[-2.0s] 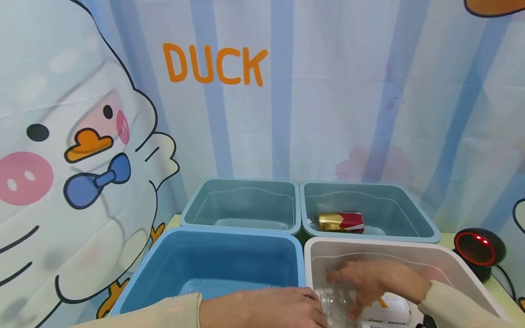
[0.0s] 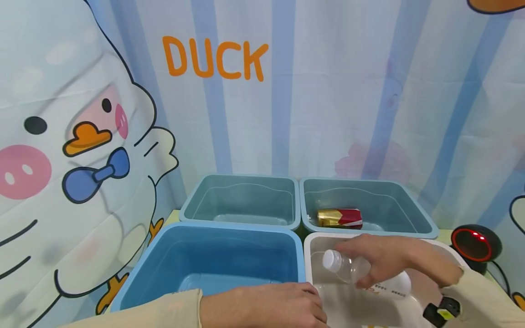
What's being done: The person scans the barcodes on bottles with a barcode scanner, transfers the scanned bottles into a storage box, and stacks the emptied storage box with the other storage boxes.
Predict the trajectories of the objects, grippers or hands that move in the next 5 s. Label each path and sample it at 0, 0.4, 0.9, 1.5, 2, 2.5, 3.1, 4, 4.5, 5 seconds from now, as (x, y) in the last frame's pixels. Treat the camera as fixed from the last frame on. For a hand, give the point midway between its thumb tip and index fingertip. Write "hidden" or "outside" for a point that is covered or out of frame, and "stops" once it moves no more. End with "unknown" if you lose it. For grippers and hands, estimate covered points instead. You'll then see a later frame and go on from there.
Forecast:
clear plastic bottle with white cap and white-yellow label: (371, 275) (382, 258) (403, 236) (423, 217) (450, 208) (468, 195) (486, 199) (475, 223) (476, 230) (473, 236)
right hand: (334, 263) (349, 240) (377, 217) (403, 199) (421, 183) (442, 166) (469, 169) (458, 194) (461, 201) (462, 207)

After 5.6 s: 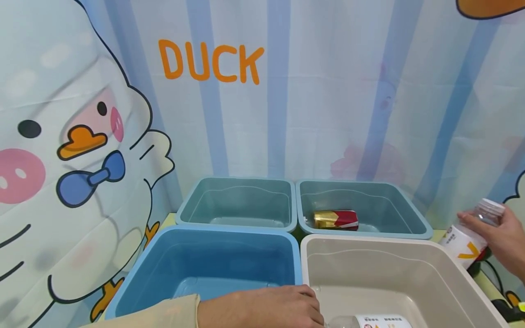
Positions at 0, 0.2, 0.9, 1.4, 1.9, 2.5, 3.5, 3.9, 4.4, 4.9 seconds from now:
clear plastic bottle with white cap and white-yellow label: (471, 236) (473, 234) (473, 206) (426, 185) (371, 176) (310, 178) (254, 196) (241, 222) stops
right hand: (449, 207) (449, 203) (445, 176) (405, 159) (347, 156) (281, 170) (230, 191) (233, 190) (252, 191) (278, 211)

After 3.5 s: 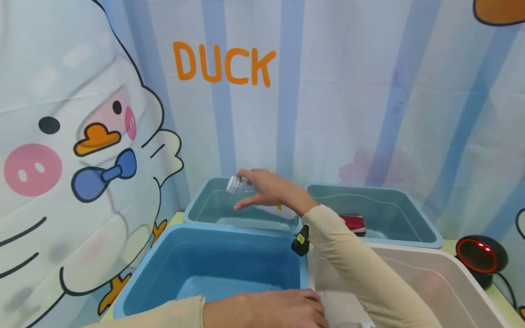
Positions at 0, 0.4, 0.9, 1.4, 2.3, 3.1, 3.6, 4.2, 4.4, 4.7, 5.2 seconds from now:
clear plastic bottle with white cap and white-yellow label: (264, 198) (251, 224) stops
clear plastic bottle with white cap and white-yellow label: outside outside outside outside outside (380, 327) (378, 326) (375, 323) (375, 312) (380, 295) (384, 257)
right hand: (238, 192) (241, 191) (260, 193) (286, 214) (330, 296) (324, 319) (324, 324) (330, 317) (329, 304) (331, 285) (341, 236)

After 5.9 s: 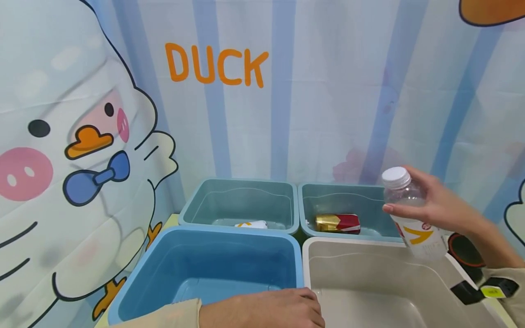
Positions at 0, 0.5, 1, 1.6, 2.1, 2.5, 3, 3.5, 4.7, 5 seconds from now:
clear plastic bottle with white cap and white-yellow label: (413, 216) (448, 200) (464, 197) (480, 207) (476, 213) (475, 222) (474, 232) (473, 238) (483, 217) (464, 199)
right hand: (375, 190) (414, 170) (442, 168) (455, 171) (457, 181) (458, 188) (465, 203) (465, 209) (463, 183) (439, 168)

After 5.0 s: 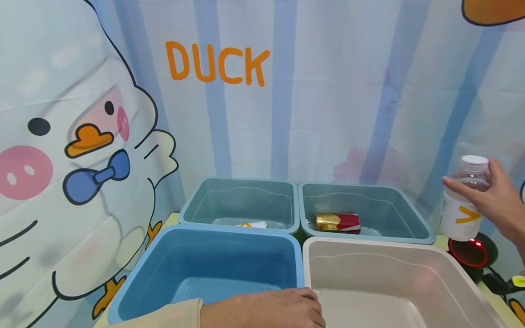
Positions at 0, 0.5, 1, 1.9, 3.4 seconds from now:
clear plastic bottle with white cap and white-yellow label: (465, 200) (419, 179) (366, 177) (291, 187) (243, 219)
right hand: (440, 168) (394, 155) (346, 157) (265, 180) unknown

